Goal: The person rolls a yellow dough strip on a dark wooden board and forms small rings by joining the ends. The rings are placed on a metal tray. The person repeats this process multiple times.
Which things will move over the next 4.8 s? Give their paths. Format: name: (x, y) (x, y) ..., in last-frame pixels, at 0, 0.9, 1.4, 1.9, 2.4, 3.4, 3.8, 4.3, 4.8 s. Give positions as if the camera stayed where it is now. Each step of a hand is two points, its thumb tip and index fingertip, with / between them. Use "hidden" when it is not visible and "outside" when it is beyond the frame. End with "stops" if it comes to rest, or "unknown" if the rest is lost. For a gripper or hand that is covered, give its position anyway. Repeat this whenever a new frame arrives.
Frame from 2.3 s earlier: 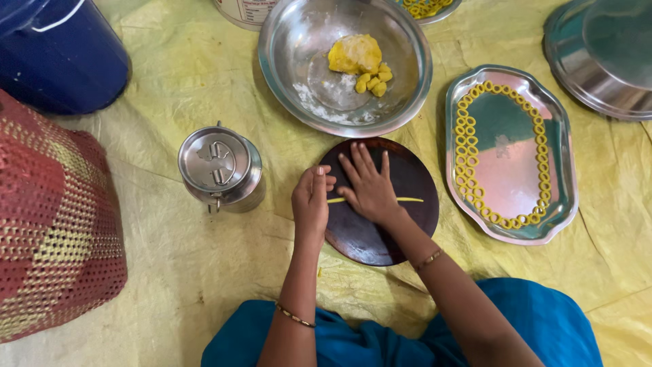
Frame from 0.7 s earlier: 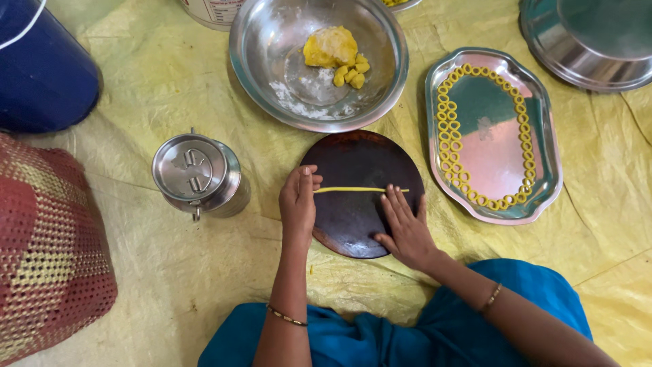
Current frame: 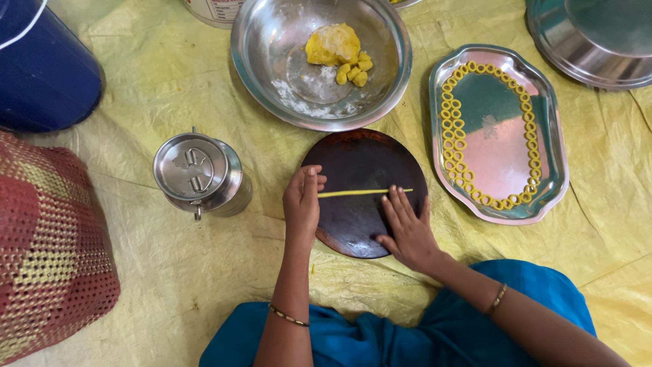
right hand: (374, 235)/(385, 194) (380, 241)/(392, 200) (372, 227)/(382, 189) (341, 232)/(347, 191) (347, 254)/(352, 210) (358, 252)/(366, 209) (353, 214)/(363, 173) (353, 241)/(362, 198) (350, 234)/(358, 190)

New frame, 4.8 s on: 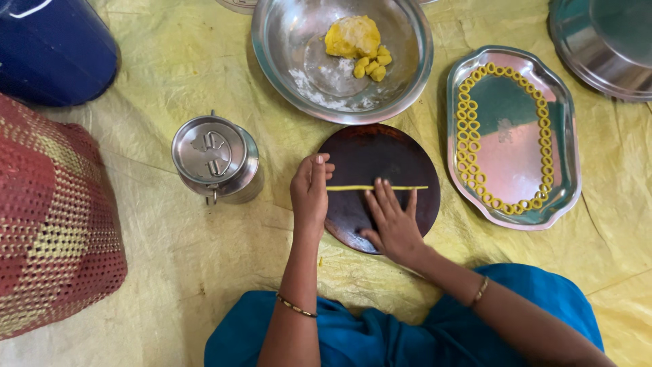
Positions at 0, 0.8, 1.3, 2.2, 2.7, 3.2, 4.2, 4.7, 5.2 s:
yellow dough strip: (375, 188) (374, 182) (373, 185) (371, 183) (370, 189) (368, 174) (371, 188) (372, 185) (373, 204)
left hand: (319, 158)/(329, 157) (315, 156)/(326, 155) (310, 156)/(322, 154) (305, 155)/(320, 154) (298, 155)/(305, 148) (300, 155)/(309, 150) (301, 154)/(312, 151) (304, 154)/(314, 151) (308, 156)/(318, 153)
right hand: (356, 230)/(367, 187) (346, 216)/(359, 173) (339, 225)/(351, 183) (333, 221)/(343, 179) (336, 239)/(345, 196) (327, 202)/(339, 160) (357, 220)/(373, 180) (351, 217)/(363, 178) (360, 260)/(366, 218)

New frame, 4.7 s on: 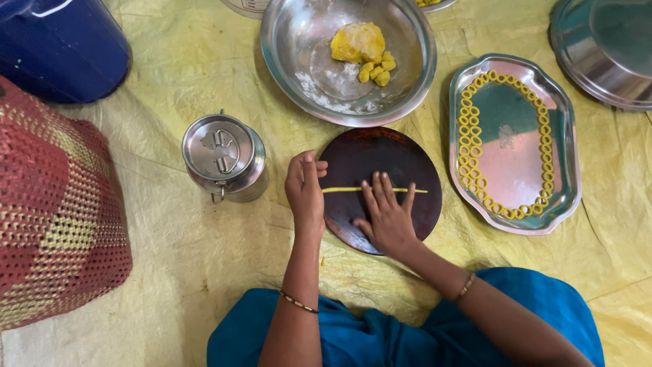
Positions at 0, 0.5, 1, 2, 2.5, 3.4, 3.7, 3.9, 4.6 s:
yellow dough strip: (374, 189) (375, 207) (370, 189) (371, 182) (371, 204) stops
right hand: (353, 219)/(366, 181) (361, 262)/(368, 220) (367, 207)/(384, 169) (382, 202)/(398, 165) (390, 264)/(399, 223) (373, 252)/(384, 214) (369, 259)/(379, 219) (369, 255)/(381, 215) (357, 254)/(371, 214)

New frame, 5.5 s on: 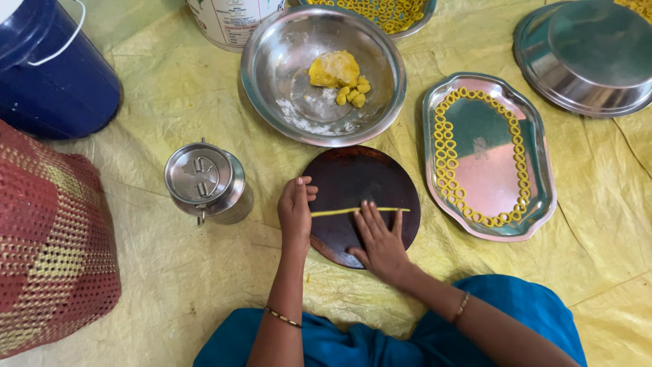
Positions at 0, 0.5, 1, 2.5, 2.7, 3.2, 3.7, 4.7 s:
right hand: (348, 248)/(357, 210) (350, 249)/(358, 210) (341, 274)/(341, 234) (336, 267)/(339, 227) (335, 272)/(336, 232) (336, 270)/(345, 227) (341, 251)/(359, 213) (334, 268)/(340, 227)

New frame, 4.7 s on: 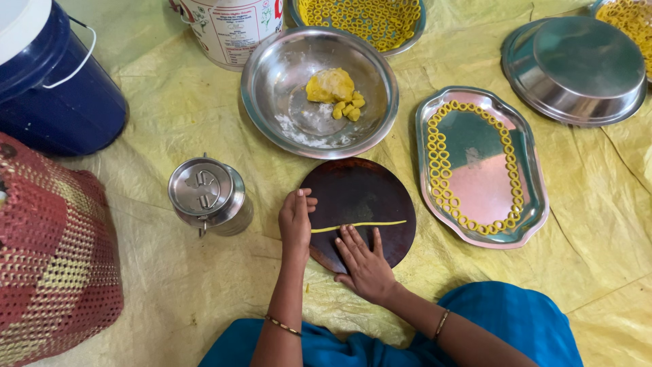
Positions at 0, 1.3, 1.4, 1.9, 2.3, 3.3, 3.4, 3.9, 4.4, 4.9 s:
right hand: (333, 279)/(339, 238) (336, 271)/(343, 230) (334, 256)/(342, 217) (335, 265)/(341, 225) (337, 272)/(343, 231) (326, 261)/(334, 220) (323, 242)/(332, 203) (334, 274)/(335, 232) (333, 249)/(339, 211) (346, 275)/(352, 237)

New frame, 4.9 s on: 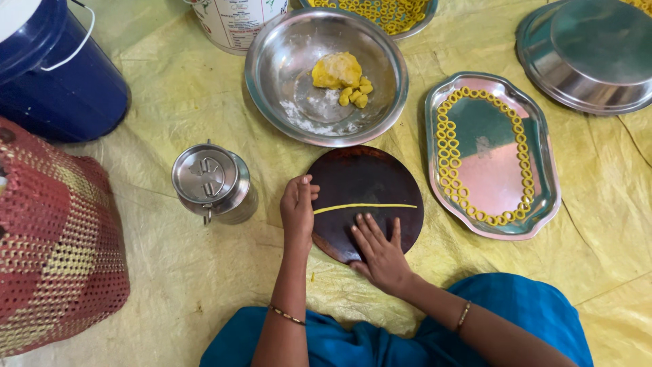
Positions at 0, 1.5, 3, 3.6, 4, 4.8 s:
right hand: (351, 264)/(357, 226) (362, 232)/(376, 197) (355, 266)/(362, 226) (355, 231)/(364, 194) (358, 247)/(367, 209) (366, 219)/(378, 183)

